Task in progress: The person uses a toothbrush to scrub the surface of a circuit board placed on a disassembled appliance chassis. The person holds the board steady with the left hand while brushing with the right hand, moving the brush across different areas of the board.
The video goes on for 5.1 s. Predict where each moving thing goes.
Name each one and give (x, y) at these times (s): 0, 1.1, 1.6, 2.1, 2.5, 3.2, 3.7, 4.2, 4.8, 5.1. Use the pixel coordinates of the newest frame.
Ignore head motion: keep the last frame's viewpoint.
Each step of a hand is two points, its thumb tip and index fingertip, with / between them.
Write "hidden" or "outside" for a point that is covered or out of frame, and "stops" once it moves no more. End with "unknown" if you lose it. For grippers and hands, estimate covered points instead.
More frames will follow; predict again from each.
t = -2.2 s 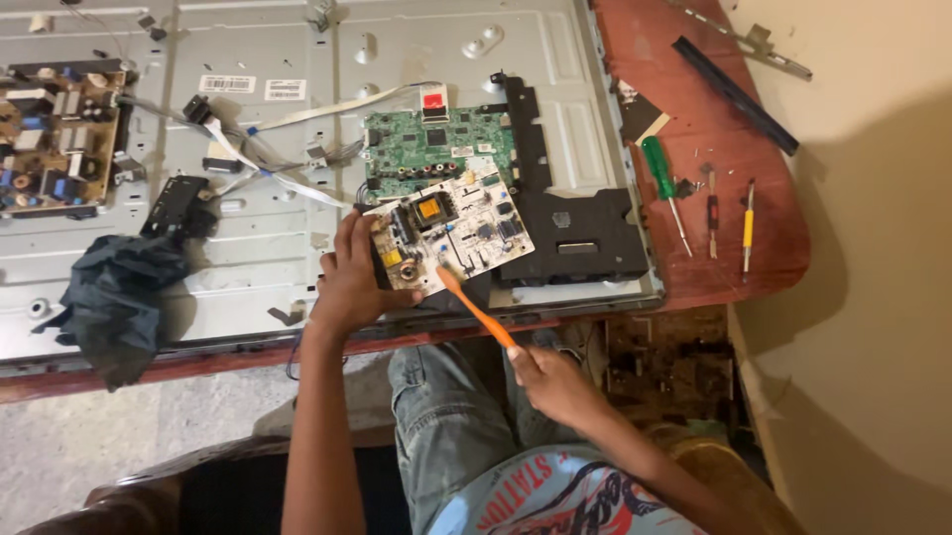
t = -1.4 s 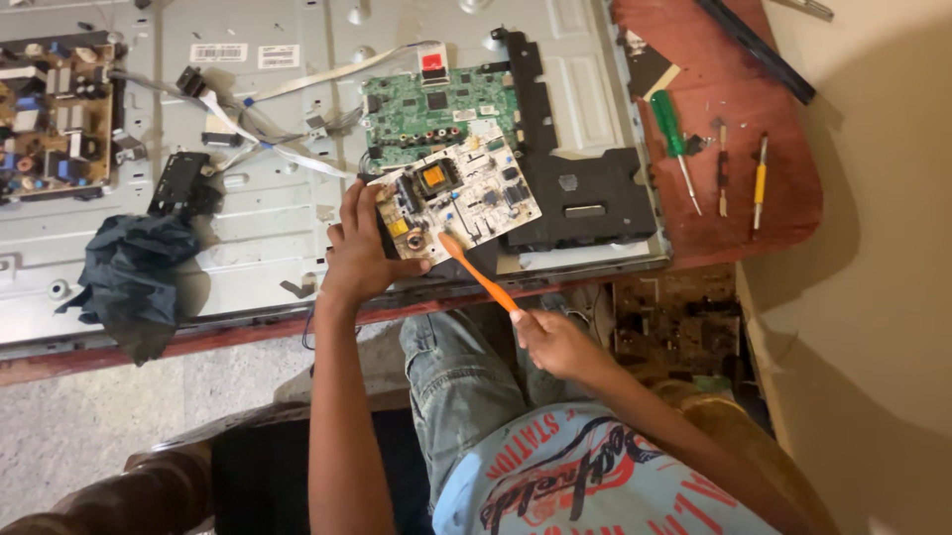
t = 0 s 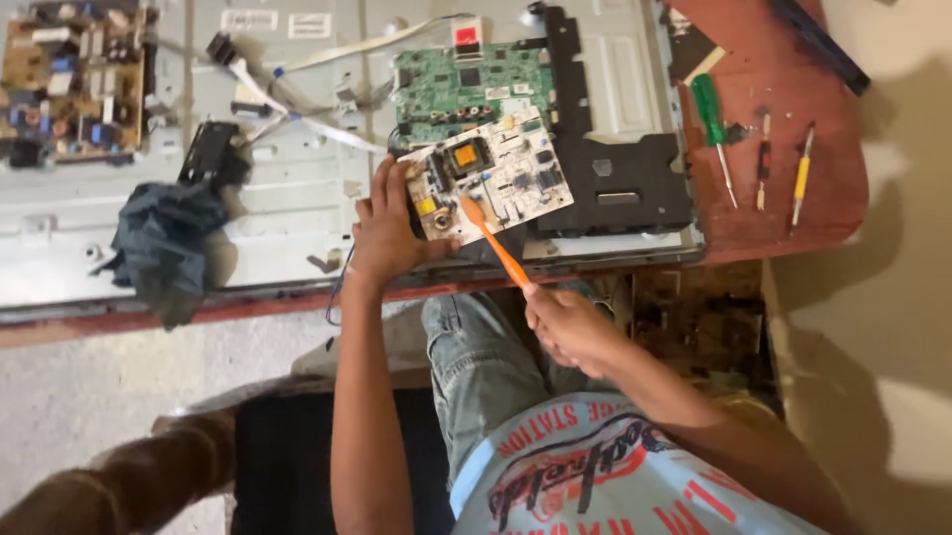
orange toothbrush: (506, 257) (511, 295) (506, 247) (515, 281) (514, 259) (505, 246) (517, 279) (515, 249) (516, 266) (512, 245)
left hand: (452, 255)/(403, 171) (443, 254)/(385, 165) (446, 255)/(392, 169) (442, 252)/(391, 165) stops
right hand: (549, 299)/(554, 340) (528, 301)/(537, 340) (539, 292)/(542, 329) (535, 291)/(536, 326) (537, 310)/(529, 316) (541, 311)/(533, 269) (538, 313)/(529, 271) (545, 303)/(542, 256) (544, 313)/(537, 266) (539, 302)/(532, 260)

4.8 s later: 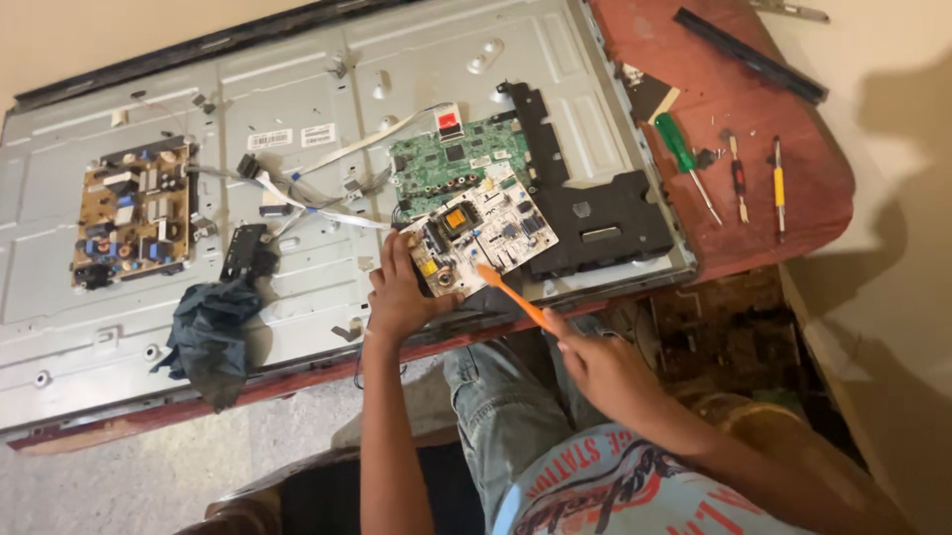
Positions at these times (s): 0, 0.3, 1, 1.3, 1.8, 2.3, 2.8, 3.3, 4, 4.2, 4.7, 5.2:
orange toothbrush: (528, 306) (522, 287) (518, 308) (522, 310) (520, 304) (526, 312) (515, 315) (512, 314) (526, 321) (523, 301) (519, 315) (511, 316)
right hand: (563, 348)/(548, 304) (557, 338)/(543, 298) (568, 350)/(543, 308) (561, 351)/(537, 304) (547, 350)/(537, 299) (540, 348)/(549, 359) (540, 347)/(537, 357) (527, 328)/(527, 350) (539, 330)/(547, 363) (543, 326)/(554, 362) (532, 331)/(541, 361) (525, 328)/(536, 357)

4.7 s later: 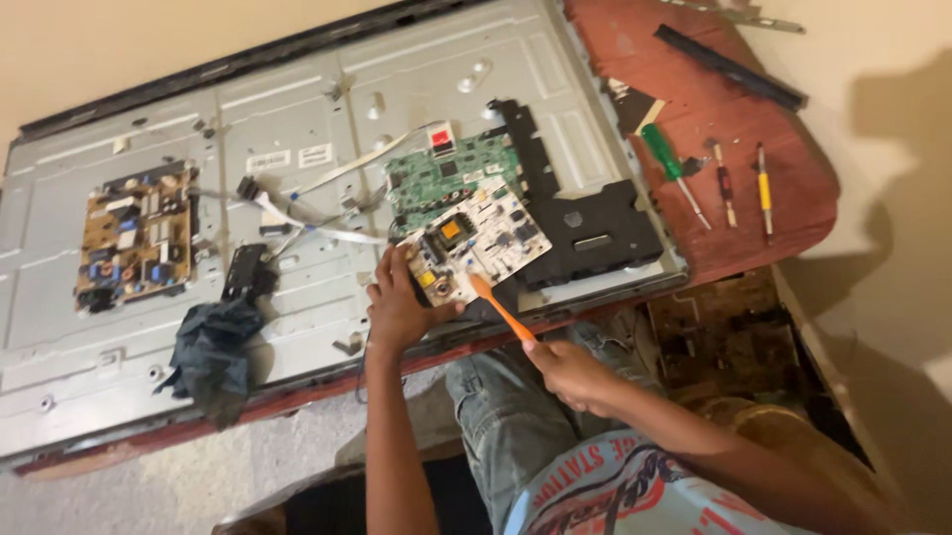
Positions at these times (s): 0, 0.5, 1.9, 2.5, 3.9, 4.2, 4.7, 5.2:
orange toothbrush: (512, 321) (504, 323) (499, 306) (511, 318) (496, 302) (501, 309) (511, 317) (500, 302)
left hand: (461, 312)/(399, 247) (459, 312)/(401, 245) (460, 313)/(400, 248) (458, 310)/(395, 245) (458, 307)/(393, 244) (457, 310)/(389, 248) (457, 305)/(382, 245) (461, 303)/(416, 275)

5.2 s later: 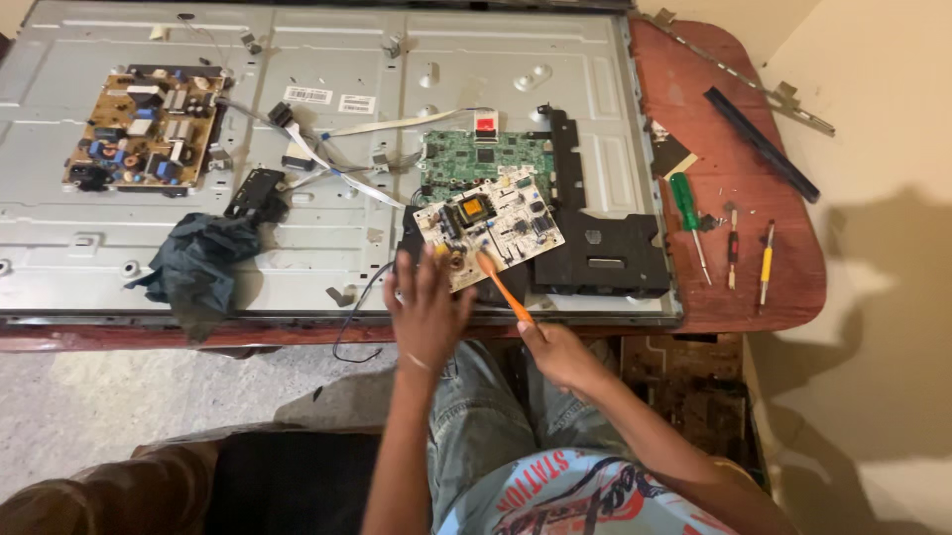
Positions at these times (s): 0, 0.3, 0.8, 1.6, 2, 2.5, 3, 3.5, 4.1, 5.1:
left hand: (477, 289)/(445, 249) (551, 414)/(534, 369) (537, 420)/(524, 408) (539, 370)/(542, 381) (540, 387)/(554, 402) (544, 384)/(559, 399) (534, 381)/(543, 414) (534, 387)/(548, 399) (532, 392)/(539, 394) (481, 352)/(483, 349)
right hand: (523, 324)/(532, 358) (524, 324)/(531, 355) (525, 325)/(532, 354) (531, 322)/(532, 354) (527, 319)/(535, 357) (514, 332)/(512, 364) (512, 321)/(513, 357) (510, 324)/(510, 358) (508, 330)/(510, 371) (517, 335)/(524, 371)

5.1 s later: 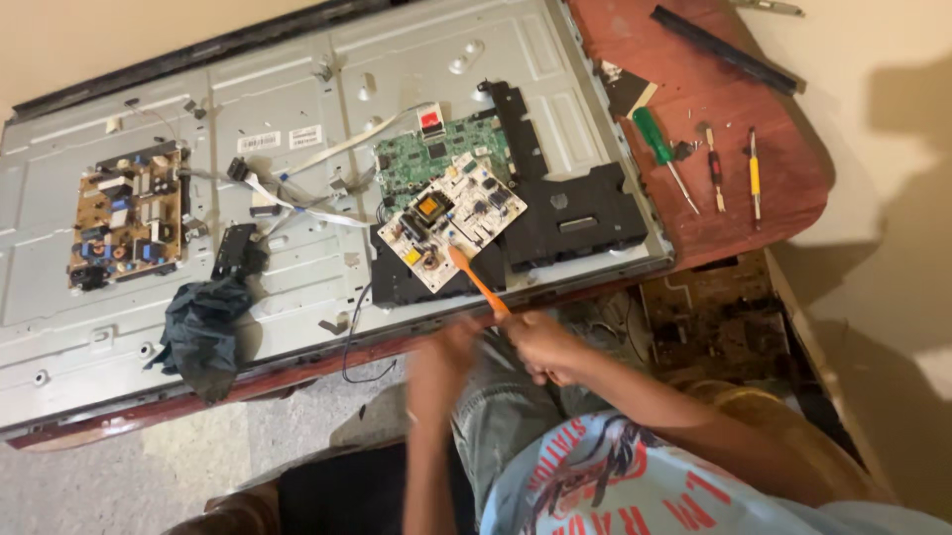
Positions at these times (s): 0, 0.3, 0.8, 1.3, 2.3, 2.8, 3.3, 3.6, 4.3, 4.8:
orange toothbrush: (488, 294) (485, 285) (488, 294) (502, 316) (528, 290) (518, 284) (499, 290) (520, 280) (507, 291) (510, 284)
white circuit board: (452, 221) (454, 219) (453, 222) (470, 237) (465, 232) stops
left hand: (470, 344)/(473, 340) (449, 259)/(411, 234) (438, 261)/(417, 242) (438, 271)/(434, 259) (439, 271)/(430, 255) (436, 276)/(422, 252) (435, 274)/(423, 258) stops
right hand: (503, 319)/(519, 352) (501, 311)/(513, 339) (498, 301)/(502, 328) (519, 339)/(504, 335) (549, 329)/(548, 329) (549, 336)/(536, 297) (540, 333)/(535, 307) (553, 333)/(543, 300) (541, 346)/(528, 302) (542, 345)/(528, 304)

